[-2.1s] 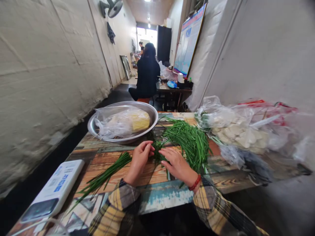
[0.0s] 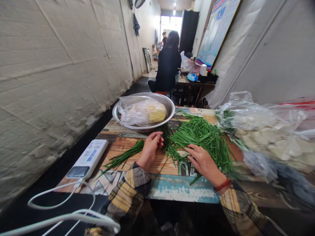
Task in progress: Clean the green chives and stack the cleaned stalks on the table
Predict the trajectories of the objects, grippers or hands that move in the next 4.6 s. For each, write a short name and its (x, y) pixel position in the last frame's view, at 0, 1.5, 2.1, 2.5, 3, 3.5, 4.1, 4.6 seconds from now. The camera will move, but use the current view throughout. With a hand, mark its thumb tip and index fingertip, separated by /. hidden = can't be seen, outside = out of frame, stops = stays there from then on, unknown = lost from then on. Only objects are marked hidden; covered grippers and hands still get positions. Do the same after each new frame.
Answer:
left hand: (162, 134)/(162, 134) (171, 139)/(173, 141) (170, 138)/(172, 140) (169, 138)/(169, 141) (166, 135)/(166, 140) (166, 137)/(166, 137) (169, 138)/(169, 139) (171, 140)/(167, 144)
right hand: (191, 156)/(185, 150) (198, 146)/(196, 143) (188, 138)/(187, 139) (178, 149)/(176, 150) (197, 136)/(193, 138) (190, 146)/(189, 145) (184, 144)/(183, 147) (178, 149)/(179, 152)

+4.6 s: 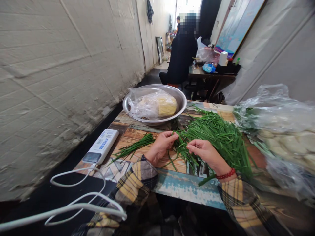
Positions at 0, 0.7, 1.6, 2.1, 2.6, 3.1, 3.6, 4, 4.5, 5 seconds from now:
small bunch of green chive stalks: hidden hidden hidden (177, 140) (174, 142) (169, 141) (167, 142) stops
left hand: (181, 135)/(176, 139) (180, 134)/(176, 139) (184, 137)/(183, 141) (181, 136)/(183, 140) (177, 133)/(178, 135) (173, 130)/(173, 133) (175, 131)/(174, 134) (175, 131)/(175, 134) (180, 135)/(181, 137) (179, 134)/(181, 136)
right hand: (187, 146)/(188, 149) (186, 146)/(187, 149) (184, 147)/(186, 149) (182, 151)/(180, 151) (201, 137)/(198, 138) (201, 139)/(197, 139) (197, 142)/(198, 140) (196, 140)/(196, 141) (187, 144)/(186, 145) (185, 145)/(186, 149)

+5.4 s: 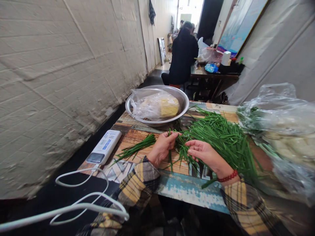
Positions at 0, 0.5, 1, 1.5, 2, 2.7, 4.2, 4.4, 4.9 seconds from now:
small bunch of green chive stalks: (170, 144) (163, 140) (167, 141) (167, 140) (170, 142) (169, 142) (170, 140) (169, 140) (168, 142)
left hand: (180, 133)/(180, 137) (170, 128)/(172, 130) (176, 131)/(176, 135) (175, 130)/(174, 136) (176, 131)/(175, 136) (180, 134)/(180, 136) (175, 130)/(175, 133) stops
right hand: (187, 151)/(186, 146) (190, 155)/(187, 150) (201, 140)/(197, 140) (205, 141)/(202, 141) (207, 141)/(205, 141) (193, 144)/(191, 140) (212, 134)/(208, 133) (205, 140)/(202, 139) (203, 140)/(203, 143)

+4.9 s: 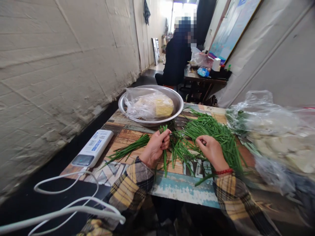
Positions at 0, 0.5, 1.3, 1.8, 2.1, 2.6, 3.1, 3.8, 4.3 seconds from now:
left hand: (171, 130)/(170, 134) (177, 135)/(176, 136) (175, 134)/(172, 137) (166, 129)/(166, 132) (167, 128)/(166, 130) (164, 126)/(165, 130) (167, 128)/(168, 132) (169, 129)/(170, 133) (170, 129)/(170, 133)
right hand: (197, 140)/(196, 143) (189, 143)/(188, 143) (186, 144)/(187, 147) (199, 138)/(195, 138) (186, 150)/(181, 145) (204, 138)/(200, 137) (200, 142)/(200, 141) (195, 140)/(190, 137) (195, 145)/(193, 147)

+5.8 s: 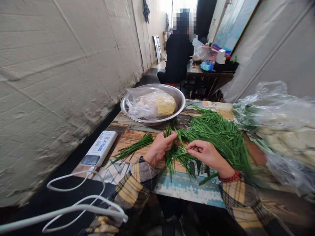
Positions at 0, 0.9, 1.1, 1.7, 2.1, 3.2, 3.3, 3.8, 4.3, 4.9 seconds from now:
left hand: (178, 134)/(175, 137) (173, 129)/(172, 132) (172, 129)/(171, 132) (174, 129)/(174, 133) (169, 126)/(170, 130) (171, 129)/(170, 131) (171, 129)/(170, 132) (174, 130)/(173, 135) (173, 130)/(176, 133) (171, 129)/(171, 133)
right hand: (188, 151)/(186, 151) (205, 138)/(200, 134) (203, 139)/(198, 137) (200, 138)/(198, 138) (203, 137)/(198, 139) (201, 142)/(198, 142) (202, 142)/(198, 142) (201, 139)/(198, 139) (194, 145)/(190, 143) (198, 140)/(194, 140)

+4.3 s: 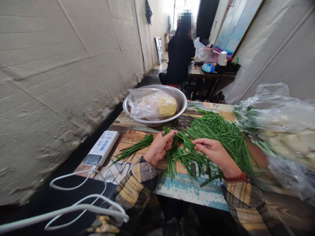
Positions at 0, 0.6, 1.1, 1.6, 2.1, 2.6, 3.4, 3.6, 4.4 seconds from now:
small bunch of green chive stalks: (168, 144) (166, 143) (165, 140) stops
left hand: (175, 131)/(178, 134) (173, 129)/(173, 134) (169, 126)/(168, 131) stops
right hand: (196, 146)/(192, 143) (200, 141)/(196, 141) (201, 143)/(198, 142) (194, 152)/(196, 151) (203, 141)/(199, 141) (203, 140)/(200, 140) (201, 144)/(200, 146) (203, 140)/(201, 142) (204, 138)/(202, 137)

